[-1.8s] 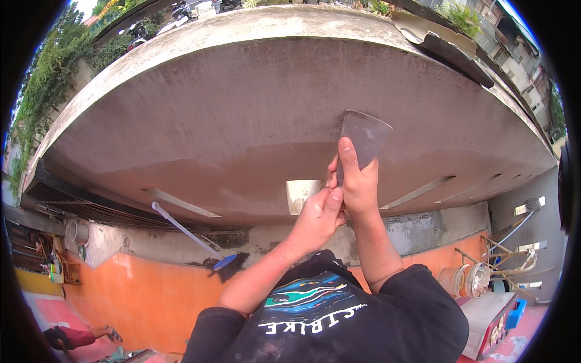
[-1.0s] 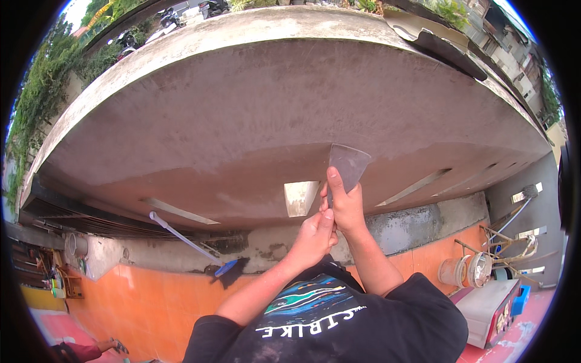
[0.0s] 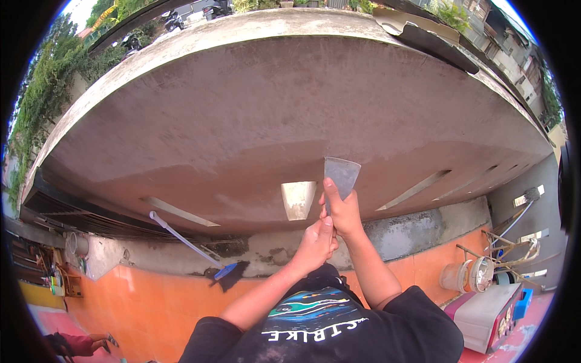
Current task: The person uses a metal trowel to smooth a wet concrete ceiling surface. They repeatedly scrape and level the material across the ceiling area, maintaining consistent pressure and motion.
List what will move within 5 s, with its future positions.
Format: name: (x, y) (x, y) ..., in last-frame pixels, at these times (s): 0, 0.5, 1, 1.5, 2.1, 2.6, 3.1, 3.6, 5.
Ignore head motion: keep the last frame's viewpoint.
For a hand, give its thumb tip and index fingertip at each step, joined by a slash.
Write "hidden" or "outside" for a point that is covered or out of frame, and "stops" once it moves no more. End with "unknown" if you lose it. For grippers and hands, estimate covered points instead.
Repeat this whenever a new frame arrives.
metal scraper trowel with wooden handle: (340, 181) (359, 203) (335, 188) (342, 184) (356, 151) (348, 139) (343, 174) (342, 180) (344, 174)
left hand: (327, 217)/(335, 233) (326, 206)/(327, 207) (331, 182)/(338, 195) (341, 171)/(348, 185) (349, 147)/(356, 163) (340, 135)/(350, 150) (340, 162)/(345, 180) (337, 173)/(346, 188) (340, 163)/(347, 182)
right hand: (329, 179)/(325, 197) (351, 215)/(339, 229) (330, 223)/(321, 227) (340, 216)/(332, 222) (349, 197)/(340, 205) (342, 188)/(334, 197) (337, 208)/(327, 215) (338, 220)/(329, 224) (339, 213)/(328, 219)

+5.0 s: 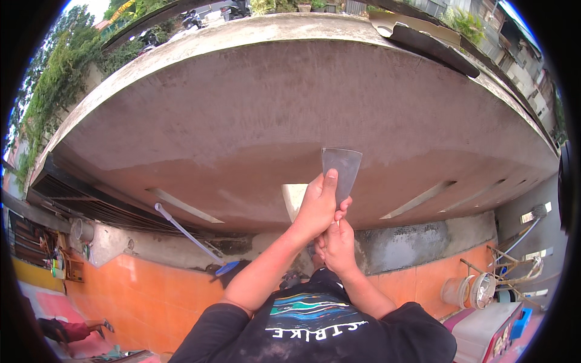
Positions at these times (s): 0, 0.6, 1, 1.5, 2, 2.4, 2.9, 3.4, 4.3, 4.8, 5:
metal scraper trowel with wooden handle: (340, 178) (344, 179) (351, 157) (337, 181) (336, 176) (369, 132) (340, 181) (343, 189) (373, 171) (349, 186) (350, 183)
left hand: (336, 166)/(343, 186) (338, 170)/(346, 189) (347, 145)/(355, 170) (332, 171)/(339, 191) (331, 168)/(339, 186) (361, 127)/(366, 149) (336, 171)/(345, 188) (337, 182)/(348, 199) (326, 186)/(332, 166) (298, 203)/(316, 167) (278, 188)/(316, 172)
right hand: (333, 216)/(322, 222) (335, 221)/(324, 224) (341, 207)/(333, 213) (326, 218)/(314, 224) (329, 211)/(315, 216) (358, 183)/(337, 184) (333, 212)/(328, 220) (335, 223)/(326, 228) (364, 205)/(346, 214) (345, 217)/(333, 226) (345, 215)/(333, 224)

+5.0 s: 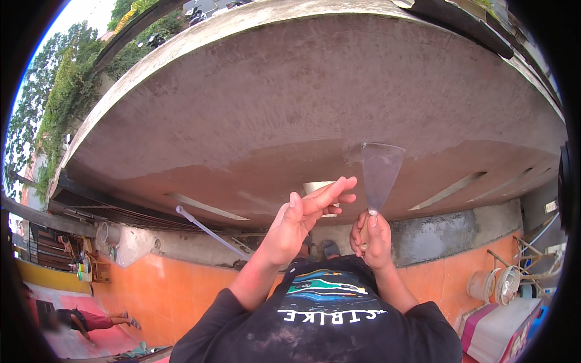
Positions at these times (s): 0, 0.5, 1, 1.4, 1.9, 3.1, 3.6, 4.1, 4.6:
metal scraper trowel with wooden handle: (379, 181) (375, 183) (366, 185) (366, 160) (367, 185) (370, 183) (369, 177) (366, 178) (366, 183)
left hand: (297, 196)/(341, 173) (315, 188)/(342, 176) (362, 200)/(378, 212) (361, 177)/(378, 199) (363, 199)/(376, 217) (367, 197)/(382, 213) (366, 192)/(378, 210) (362, 190)/(376, 210) (363, 197)/(375, 215)
right hand: (374, 216)/(361, 225) (373, 218)/(356, 224) (367, 223)/(349, 226) (363, 213)/(348, 201) (365, 224)/(351, 227) (368, 221)/(355, 223) (363, 218)/(351, 207) (359, 222)/(348, 213) (360, 225)/(348, 217)

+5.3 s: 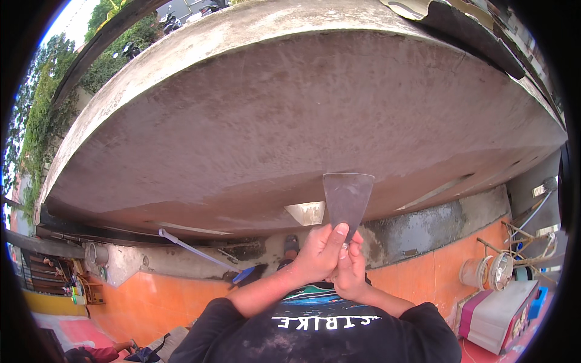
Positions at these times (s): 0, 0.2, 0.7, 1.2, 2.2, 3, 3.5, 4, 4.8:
metal scraper trowel with wooden handle: (347, 207) (356, 186) (350, 207) (348, 209) (356, 187) (346, 206) (345, 205) (360, 185) (345, 205)
left hand: (346, 223)/(357, 238) (349, 209)/(360, 227) (346, 225)/(357, 243) (347, 227)/(360, 243) (345, 217)/(360, 234) (345, 220)/(357, 238) (343, 221)/(357, 239) (353, 208)/(369, 228) (344, 217)/(357, 237)
right hand: (341, 246)/(332, 233) (345, 242)/(332, 230) (344, 253)/(332, 244) (344, 252)/(332, 249) (343, 241)/(330, 243) (341, 245)/(331, 236) (341, 247)/(330, 248) (351, 235)/(337, 240) (342, 243)/(329, 239)

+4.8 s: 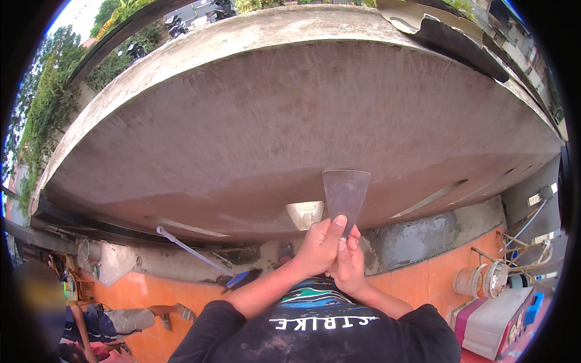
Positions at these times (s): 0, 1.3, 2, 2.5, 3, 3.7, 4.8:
metal scraper trowel with wooden handle: (345, 202) (347, 192) (339, 207) (338, 194) (343, 198) (340, 201) (332, 222)
left hand: (344, 212)/(356, 233) (338, 208)/(358, 225) (334, 217)/(345, 234) (333, 208)/(346, 226) (335, 211)/(348, 231) (335, 211)/(347, 232) (322, 233)/(334, 249)
right hand: (341, 239)/(329, 235) (339, 237)/(330, 247) (332, 241)/(319, 250) (330, 233)/(319, 241) (332, 236)/(323, 243) (330, 237)/(322, 245) (352, 241)/(335, 232)

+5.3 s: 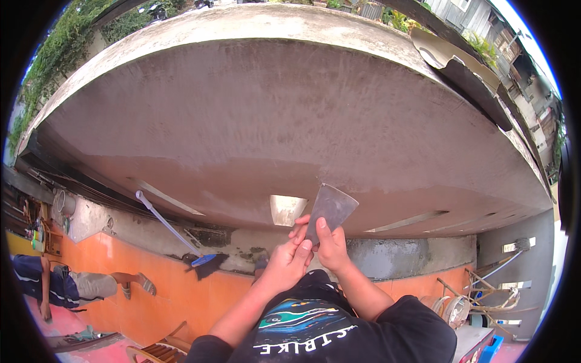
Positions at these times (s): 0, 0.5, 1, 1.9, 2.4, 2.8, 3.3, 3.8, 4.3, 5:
metal scraper trowel with wooden handle: (328, 214) (334, 203) (339, 191) (338, 196) (339, 189) (333, 191) (331, 198) (344, 188) (332, 199) (333, 197)
left hand: (309, 241)/(311, 253) (322, 232)/(326, 247) (323, 229)/(329, 243) (325, 227)/(330, 239) (323, 226)/(329, 240) (320, 227)/(325, 240) (316, 226)/(322, 241) (322, 229)/(325, 242) stops
right hand: (323, 215)/(299, 220) (327, 202)/(310, 218) (333, 199)/(315, 215) stops

